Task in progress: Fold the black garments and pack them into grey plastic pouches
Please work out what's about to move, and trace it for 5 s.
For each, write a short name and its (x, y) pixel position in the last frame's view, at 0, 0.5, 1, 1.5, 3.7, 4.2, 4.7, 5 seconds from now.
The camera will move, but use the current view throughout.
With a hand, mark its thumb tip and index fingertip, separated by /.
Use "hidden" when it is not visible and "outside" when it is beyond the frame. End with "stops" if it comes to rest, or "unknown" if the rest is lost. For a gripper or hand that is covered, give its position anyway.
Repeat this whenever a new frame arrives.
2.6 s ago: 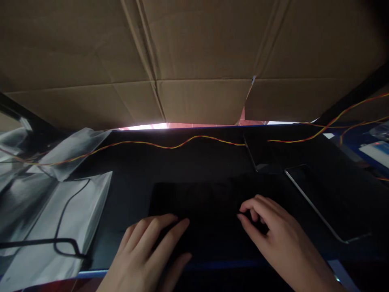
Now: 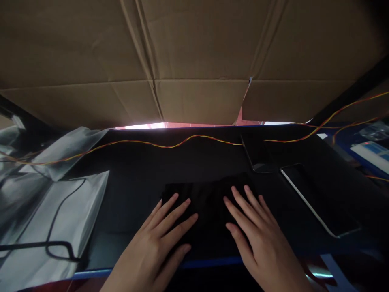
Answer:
black fabric garment: (210, 217) (215, 216) (219, 216) (220, 217) (192, 220) (192, 220) (195, 226) (238, 237)
grey translucent plastic pouch: (61, 225) (61, 225) (61, 225) (61, 225) (98, 221) (150, 225) (131, 222) (148, 231)
left hand: (183, 240)/(199, 215) (183, 249)/(196, 217) (185, 247)/(200, 217) (171, 245)/(183, 211) (123, 228)/(128, 208) unknown
right hand: (229, 224)/(221, 199) (251, 204)/(261, 194) (240, 205)/(234, 185) (263, 201)/(268, 202) (217, 225)/(203, 214) (183, 249)/(179, 253) (187, 268)/(179, 239) (253, 252)/(228, 228)

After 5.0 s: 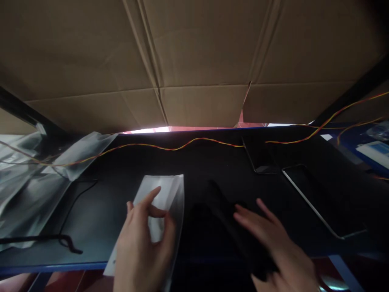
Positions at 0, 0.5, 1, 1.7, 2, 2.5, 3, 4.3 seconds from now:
black fabric garment: (237, 231) (208, 232) (201, 234) (198, 246) (196, 254) hidden hidden hidden
grey translucent plastic pouch: (155, 223) (168, 216) (171, 226) (172, 233) (173, 232) (172, 230) (178, 226) (174, 220)
left hand: (168, 211)/(161, 187) (180, 211)/(173, 186) (177, 213)/(186, 187) (192, 246)/(194, 199) (180, 223)/(189, 191) (192, 235)/(192, 192) (193, 289)/(187, 199) (180, 271)/(187, 249)
right hand: (252, 246)/(228, 223) (197, 250)/(182, 234) (190, 265)/(183, 246) (184, 289)/(167, 250) (185, 280)/(172, 255) (167, 265)/(145, 234) (165, 227)/(156, 207) (219, 223)/(207, 212)

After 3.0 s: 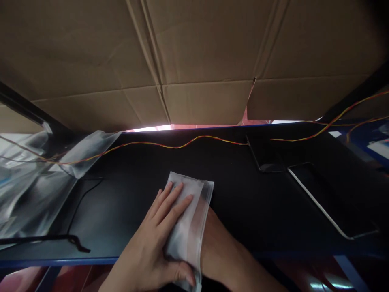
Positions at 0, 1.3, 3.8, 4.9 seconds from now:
grey translucent plastic pouch: (182, 225) (178, 219) hidden (88, 202)
left hand: (199, 287)/(191, 197) (185, 268)/(191, 247) unknown
right hand: (169, 225)/(160, 206) (224, 221)/(211, 210) (238, 207)/(229, 190) (218, 213)/(214, 187)

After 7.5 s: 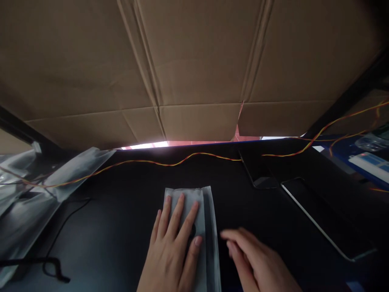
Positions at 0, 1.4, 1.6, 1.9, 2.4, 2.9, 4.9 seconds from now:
black fabric garment: hidden (213, 236) (221, 234) (211, 239) (210, 243) (198, 234) (205, 245)
grey translucent plastic pouch: (187, 239) (71, 239) stops
left hand: (189, 235)/(198, 206) (190, 263)/(190, 225) (179, 255)/(184, 222) (165, 257)/(176, 234) (141, 266)/(155, 233) (151, 199)/(153, 189) (143, 225)/(155, 214)
right hand: (228, 240)/(213, 226) (235, 227)/(228, 222) (261, 216)/(258, 207) (239, 227)/(234, 213) (271, 237)/(264, 207) (245, 180)/(240, 174) (261, 202)/(254, 204)

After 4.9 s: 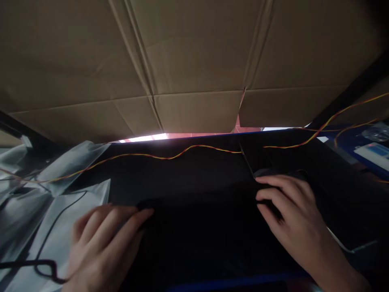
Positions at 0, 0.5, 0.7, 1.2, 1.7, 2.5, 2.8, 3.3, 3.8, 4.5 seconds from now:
black fabric garment: (204, 239) (210, 233) (209, 235) (213, 236) (212, 233) (194, 231) (193, 232) (198, 231) (193, 220) (191, 226)
right hand: (263, 196)/(255, 197) (248, 263)/(240, 264) (248, 239)/(242, 234) (222, 234)/(205, 229) (261, 225)/(260, 207) (219, 223)/(211, 221) (220, 228)/(206, 212) (241, 216)/(249, 219) (202, 228)/(191, 233) (199, 241)/(185, 219)

